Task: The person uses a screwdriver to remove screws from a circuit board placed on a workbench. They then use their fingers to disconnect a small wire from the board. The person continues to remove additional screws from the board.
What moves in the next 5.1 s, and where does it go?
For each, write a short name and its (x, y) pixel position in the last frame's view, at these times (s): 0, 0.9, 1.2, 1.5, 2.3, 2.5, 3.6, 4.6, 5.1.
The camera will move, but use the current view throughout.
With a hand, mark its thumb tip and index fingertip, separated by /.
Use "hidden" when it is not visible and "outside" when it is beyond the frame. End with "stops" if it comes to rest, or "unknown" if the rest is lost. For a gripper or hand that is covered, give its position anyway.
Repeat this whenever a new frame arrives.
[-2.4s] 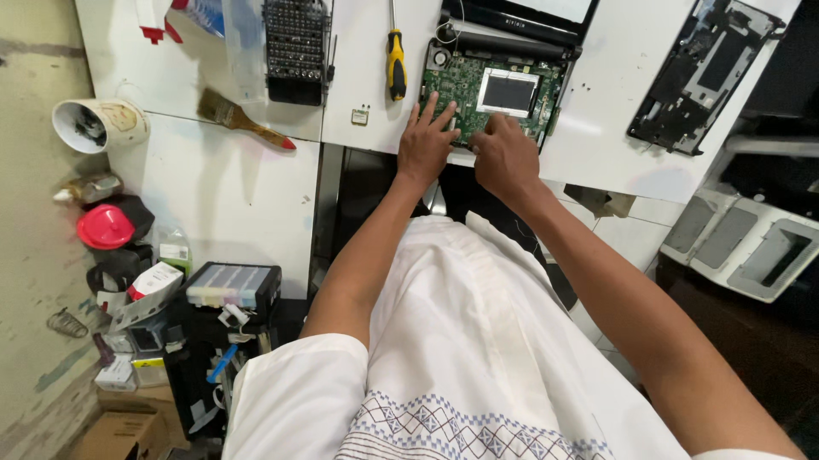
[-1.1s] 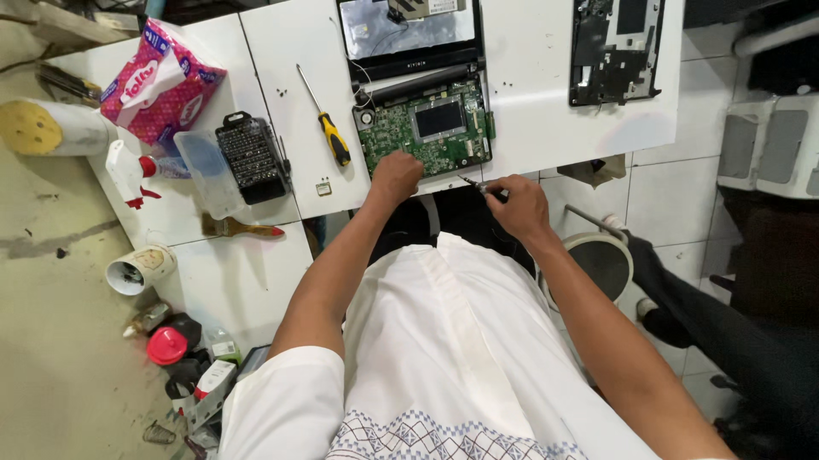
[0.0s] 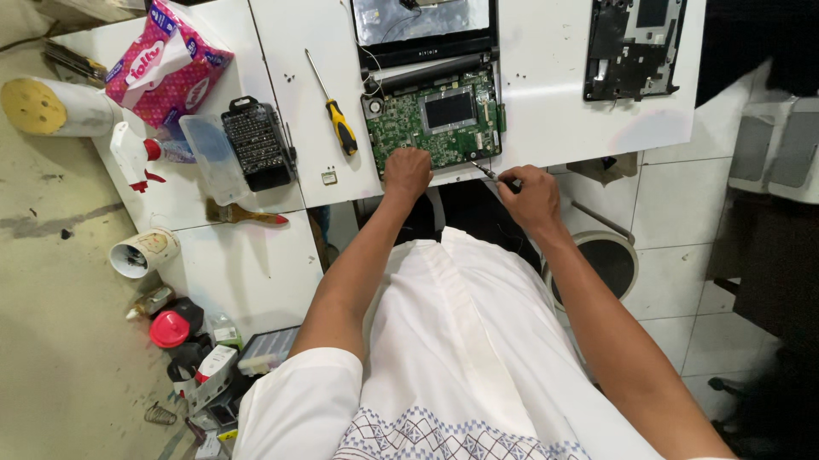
black and silver precision screwdriver: (499, 179) (498, 173) (499, 172) (498, 172) (449, 182) (442, 184) stops
left hand: (429, 172)/(417, 174) (413, 169)/(411, 174) (413, 170)/(410, 170) (416, 171)/(411, 171) (409, 178)/(410, 159) stops
right hand: (500, 181)/(501, 178) (498, 176)/(498, 173) (498, 174)/(499, 171) (499, 175)/(499, 171) (450, 184)/(448, 179) (443, 186)/(443, 181) (443, 181)/(442, 178) stops

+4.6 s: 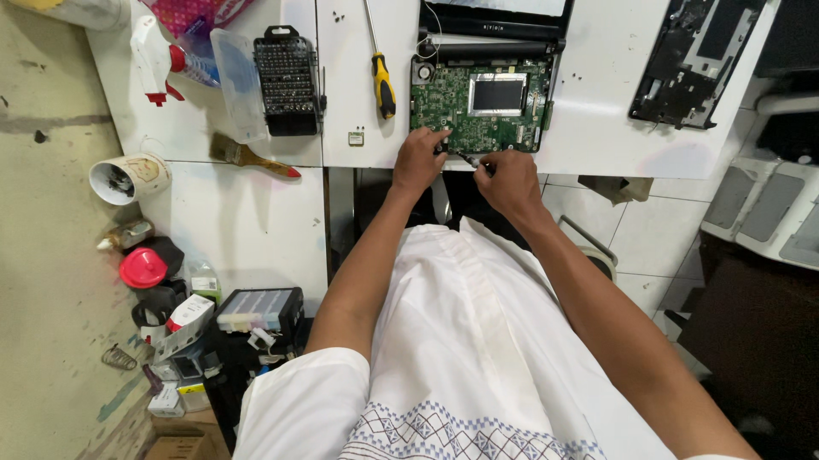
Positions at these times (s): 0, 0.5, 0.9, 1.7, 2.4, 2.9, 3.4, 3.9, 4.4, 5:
black and silver precision screwdriver: (479, 165) (475, 166) (460, 154) (457, 151) (514, 169) (543, 174) (593, 217) (634, 200) (601, 149) (481, 123)
small dark grey cylindrical tool: (440, 148) (440, 149) (441, 147) (445, 146) hidden hidden hidden hidden (415, 138) (392, 130)
left hand: (443, 153)/(449, 129) (442, 152)/(449, 130) (443, 152)/(449, 129) (445, 154)/(450, 135) (450, 146)/(447, 150) (467, 146)/(450, 147) (564, 107)/(559, 104) (560, 89)/(563, 82) (425, 134)/(422, 124) (411, 131)/(399, 124)
right hand: (482, 163)/(481, 159) (478, 169)/(476, 161) (468, 156)/(482, 173) (470, 150)/(475, 156) (518, 179)/(520, 169) (545, 186)/(549, 175) (590, 226)/(597, 217) (630, 208)/(638, 199) (607, 159)/(606, 149) (482, 129)/(481, 119)

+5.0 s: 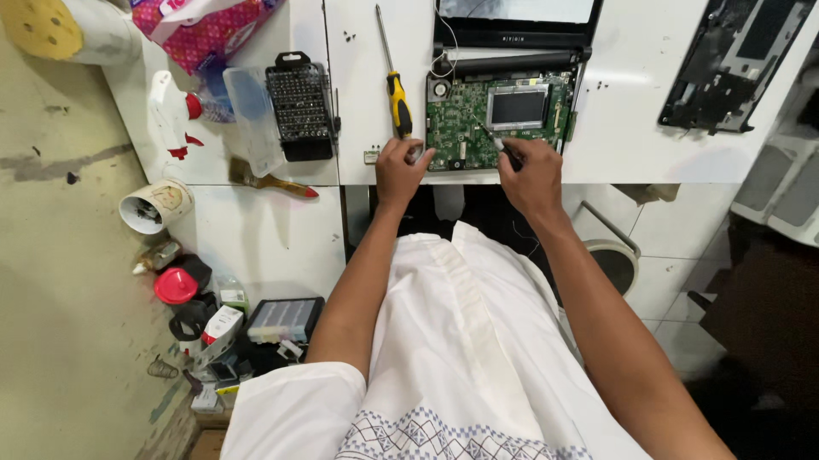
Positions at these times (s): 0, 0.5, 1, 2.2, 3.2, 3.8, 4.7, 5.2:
black and silver precision screwdriver: (505, 149) (501, 145) (504, 144) hidden (492, 111) (489, 112) hidden hidden
right hand: (507, 156)/(505, 146) (499, 150)/(498, 139) (504, 148)/(501, 139) (489, 108)/(493, 115) (504, 119)/(515, 123) (501, 112)/(514, 117) (511, 117)/(516, 118) (497, 109)/(512, 118)

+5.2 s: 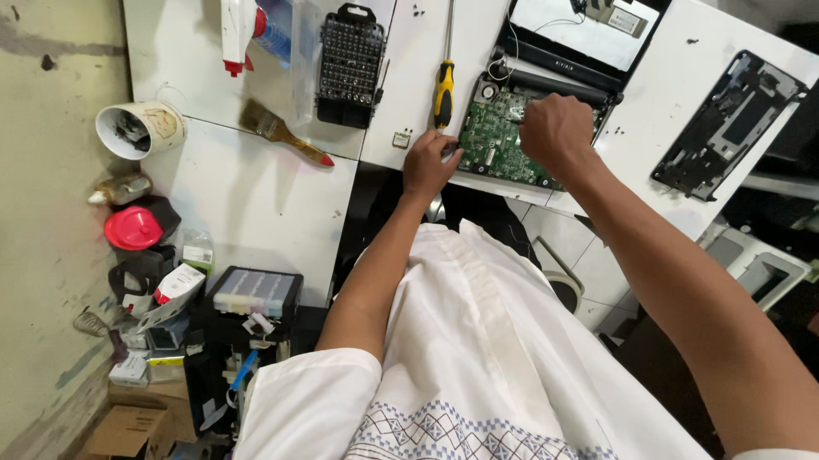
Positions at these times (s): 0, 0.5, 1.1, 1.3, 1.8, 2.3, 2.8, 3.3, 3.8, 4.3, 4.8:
black and silver precision screwdriver: hidden (527, 122) (529, 125) (530, 126) (528, 124) (525, 123) (545, 150) (565, 178) (575, 211) (616, 230) (624, 233)
left hand: (462, 150)/(457, 140) (461, 151)/(456, 141) (462, 153)/(457, 142) (462, 153)/(457, 142) (463, 152)/(458, 141) (461, 151)/(457, 141) (462, 151)/(456, 143) (501, 123)/(502, 120) (494, 116)/(494, 121) (503, 110)/(501, 119) (511, 118)/(505, 119)
right hand: (533, 123)/(546, 136) (538, 121)/(552, 132) (531, 131)/(545, 136) (537, 128)/(554, 143) (530, 135)/(539, 134) (531, 123)/(548, 139) (545, 136)/(543, 141) (559, 178)/(560, 169) (574, 219)/(581, 209) (612, 235)/(618, 224) (619, 241)/(626, 232)

